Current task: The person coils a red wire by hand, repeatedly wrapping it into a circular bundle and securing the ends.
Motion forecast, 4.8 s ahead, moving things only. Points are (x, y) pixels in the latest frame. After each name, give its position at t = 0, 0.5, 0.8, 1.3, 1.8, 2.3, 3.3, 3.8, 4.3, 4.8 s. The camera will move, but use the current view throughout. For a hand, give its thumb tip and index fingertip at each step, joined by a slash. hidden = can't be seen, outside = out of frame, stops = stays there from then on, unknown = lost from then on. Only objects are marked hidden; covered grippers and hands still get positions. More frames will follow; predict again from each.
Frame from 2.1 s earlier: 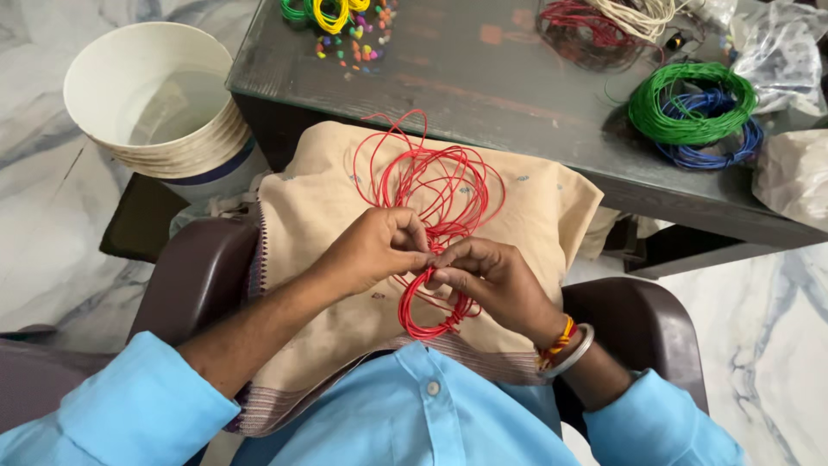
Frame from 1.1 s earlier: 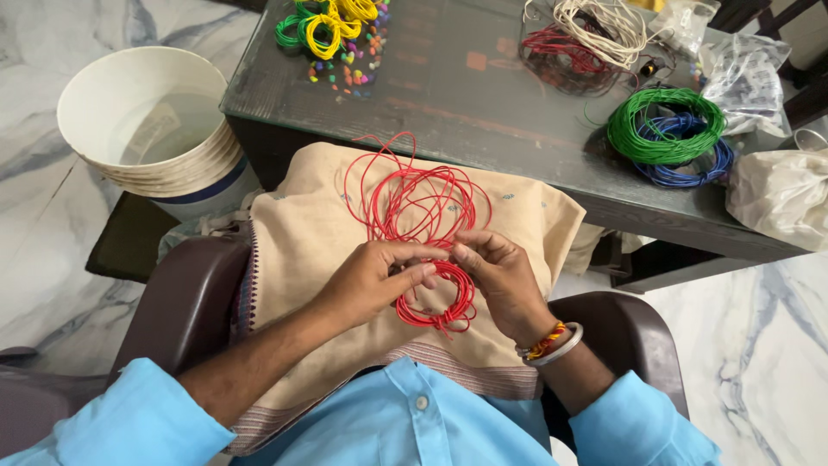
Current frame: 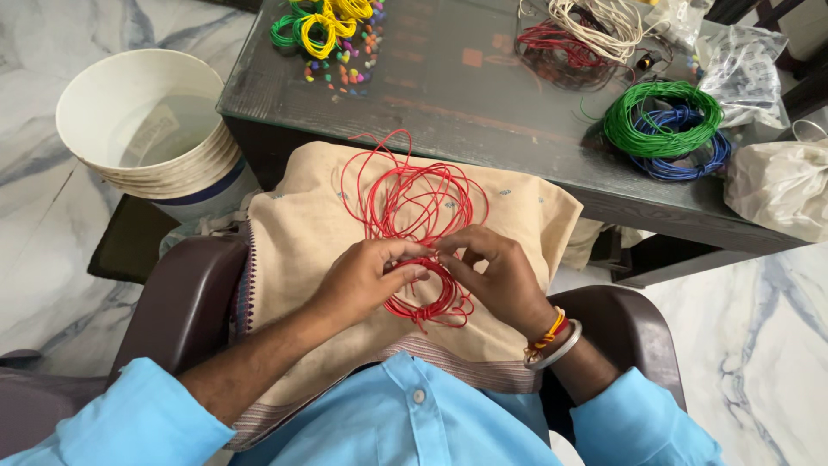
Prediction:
small red wire coil: (420, 287) (421, 287) (423, 292) (417, 287) (421, 286) (416, 283) (422, 307) (419, 300) (414, 278) (423, 273)
left hand: (421, 269)/(430, 256) (425, 275)/(427, 270) (426, 278)/(432, 273) (424, 270)/(433, 263) (423, 264)/(431, 261) (426, 274)/(432, 262) (438, 306)/(445, 290) (432, 295)/(442, 282) (425, 269)/(435, 259) (419, 261)/(427, 252)
right hand: (445, 266)/(436, 252) (449, 264)/(442, 257) (447, 266)/(443, 260) (448, 267)/(445, 261) (454, 260)/(447, 254) (452, 266)/(446, 265) (450, 290)/(456, 294) (459, 280)/(449, 284) (450, 259)/(431, 274) (442, 266)/(432, 263)

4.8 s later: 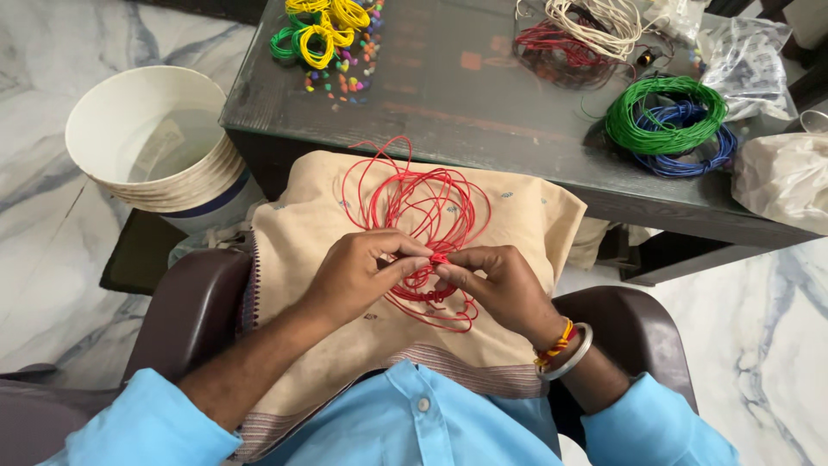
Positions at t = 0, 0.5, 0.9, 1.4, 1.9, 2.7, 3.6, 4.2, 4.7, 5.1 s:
small red wire coil: (424, 277) (431, 278) (432, 279) (427, 295) (420, 298) (432, 239) (431, 267) (428, 279) (432, 279) (431, 252)
left hand: (419, 265)/(427, 256) (424, 264)/(418, 257) (411, 271)/(409, 260) (432, 288)/(445, 263) (428, 289)/(433, 272) (407, 238)/(417, 244) (415, 257)/(426, 258) (422, 262)/(425, 249) (421, 257)/(421, 248) (404, 235)/(403, 228)
right hand: (442, 270)/(433, 267) (449, 271)/(446, 262) (451, 276)/(449, 263) (449, 280)/(437, 277) (446, 282)/(435, 280) (470, 247)/(444, 250) (455, 251)/(442, 245) (440, 270)/(433, 241) (444, 269)/(440, 243) (479, 228)/(450, 224)

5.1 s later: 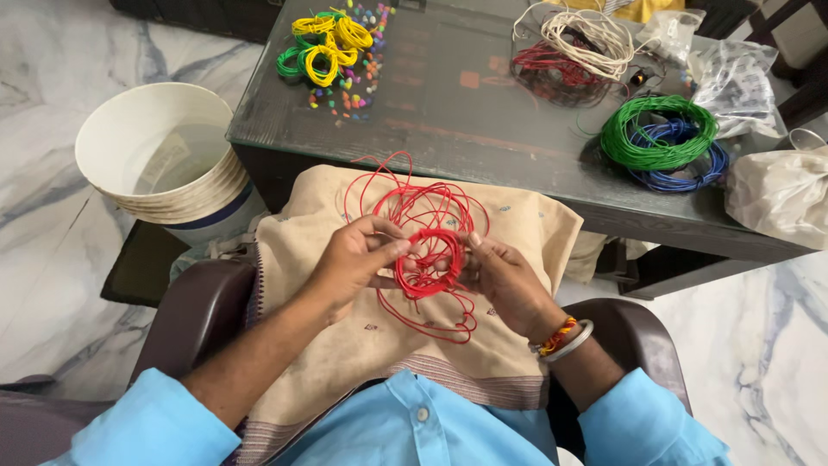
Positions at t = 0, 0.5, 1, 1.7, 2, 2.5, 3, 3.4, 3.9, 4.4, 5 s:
small red wire coil: (428, 261) (421, 241) (423, 248) (414, 253) (424, 265) (406, 239) (315, 178) (360, 66) stops
left hand: (402, 245)/(401, 238) (385, 231)/(384, 226) (432, 273)/(432, 243) (417, 260)/(419, 234) (410, 242)/(422, 232) (384, 237)/(389, 229) (301, 182)/(295, 177) (275, 141)/(268, 131) (381, 159)/(380, 151) (368, 154)/(347, 164) (328, 112)/(331, 95)
right hand: (474, 238)/(447, 234) (473, 252)/(444, 241) (454, 263)/(436, 262) (449, 265)/(440, 270) (453, 260)/(444, 242) (473, 254)/(465, 236) (496, 363)/(478, 345) (520, 426)/(499, 395) (588, 330)/(566, 308) (564, 241)/(540, 232) (522, 186)/(507, 180)

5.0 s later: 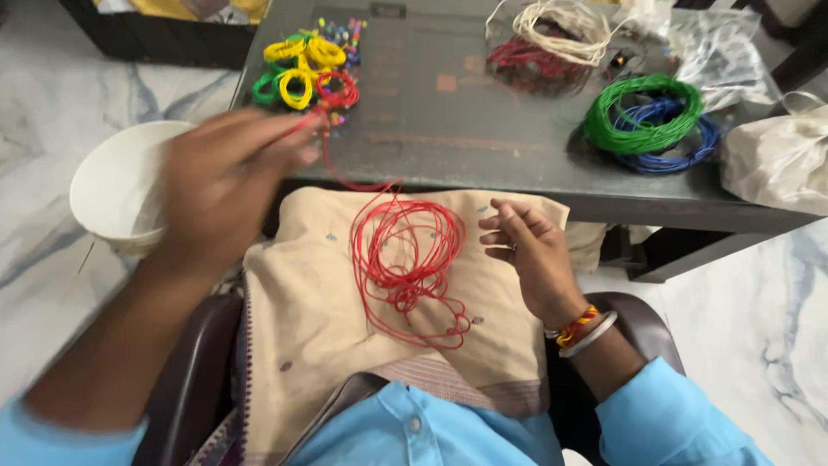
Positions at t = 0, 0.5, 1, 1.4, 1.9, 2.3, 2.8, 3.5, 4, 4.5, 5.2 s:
loose tangled red wire: (408, 259) (416, 267) (414, 287) (420, 300) (411, 302) (411, 306) (414, 304) (422, 303) (423, 302) (423, 298) (421, 295)
left hand: (306, 155)/(309, 137) (282, 306)/(330, 266) (59, 162)/(70, 109) (356, 236)/(375, 239) outside (372, 228)/(387, 200) outside (294, 214)/(318, 210) (178, 185)/(215, 188) (387, 233)/(393, 251) (399, 356)/(418, 351)
right hand: (511, 209)/(496, 203) (447, 241)/(450, 193) (405, 224)/(399, 224) (401, 244)/(398, 251) (413, 246)/(404, 252) (384, 235)/(366, 251) (430, 300)/(422, 298) (432, 237)/(423, 250) (474, 245)/(454, 255) (509, 227)/(485, 226) (470, 269)/(476, 261)

